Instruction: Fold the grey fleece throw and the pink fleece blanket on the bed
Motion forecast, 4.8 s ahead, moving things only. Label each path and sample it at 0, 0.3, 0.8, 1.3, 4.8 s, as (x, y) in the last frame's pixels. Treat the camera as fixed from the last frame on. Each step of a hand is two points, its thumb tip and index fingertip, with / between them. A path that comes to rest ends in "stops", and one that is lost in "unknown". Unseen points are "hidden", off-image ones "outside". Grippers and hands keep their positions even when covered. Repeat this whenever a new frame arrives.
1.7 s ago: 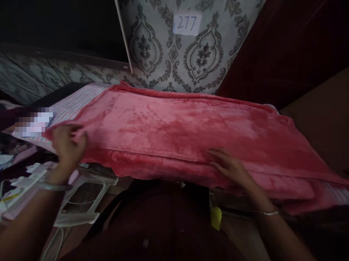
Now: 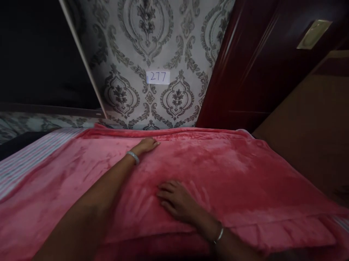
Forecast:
pink fleece blanket: (166, 181) (166, 172) (169, 167) (173, 167) (171, 181)
left hand: (158, 142)/(155, 145) (157, 134)/(154, 136) (176, 136)/(171, 139) (194, 137)/(191, 139) outside
right hand: (161, 202)/(154, 197) (161, 200)/(154, 195) (168, 205)/(160, 198) (172, 200)/(164, 186) (173, 211)/(167, 202)

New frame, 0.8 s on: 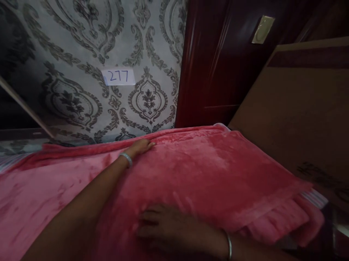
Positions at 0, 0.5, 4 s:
pink fleece blanket: (147, 185) (153, 183) (152, 202)
left hand: (154, 144)/(150, 148) (174, 142)/(171, 143) outside
right hand: (147, 245)/(135, 238) (153, 232)/(142, 215) (155, 248)/(149, 234)

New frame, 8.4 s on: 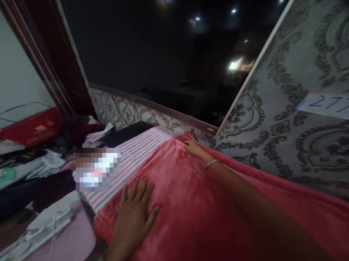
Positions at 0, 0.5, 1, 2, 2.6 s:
pink fleece blanket: (251, 217) (278, 260) outside outside outside
left hand: (155, 205)/(155, 183) (155, 201)/(154, 182) (169, 222)/(169, 196) outside/(208, 226) (212, 260)/(207, 221)
right hand: (182, 145)/(183, 148) (198, 151)/(200, 156) (229, 170)/(230, 171) (269, 187)/(267, 181) outside/(267, 235)

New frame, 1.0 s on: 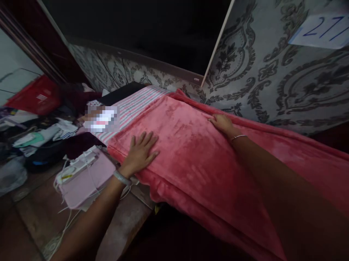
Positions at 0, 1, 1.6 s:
pink fleece blanket: (240, 178) (256, 178) (253, 186)
left hand: (155, 149)/(156, 137) (184, 168)/(183, 151) (182, 164)/(182, 148)
right hand: (209, 120)/(212, 121) (237, 128)/(238, 125) (225, 170)/(222, 153)

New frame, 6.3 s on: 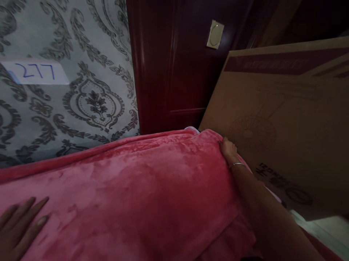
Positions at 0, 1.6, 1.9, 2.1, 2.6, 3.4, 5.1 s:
pink fleece blanket: (104, 207) hidden (85, 215) (81, 221) (80, 233) outside (84, 244)

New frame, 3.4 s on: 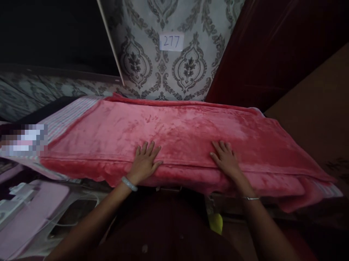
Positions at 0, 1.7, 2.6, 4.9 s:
left hand: (160, 161)/(160, 148) (137, 116)/(135, 110) unknown
right hand: (209, 152)/(210, 142) (182, 118)/(182, 114) (178, 124)/(180, 119) (200, 138)/(202, 131)

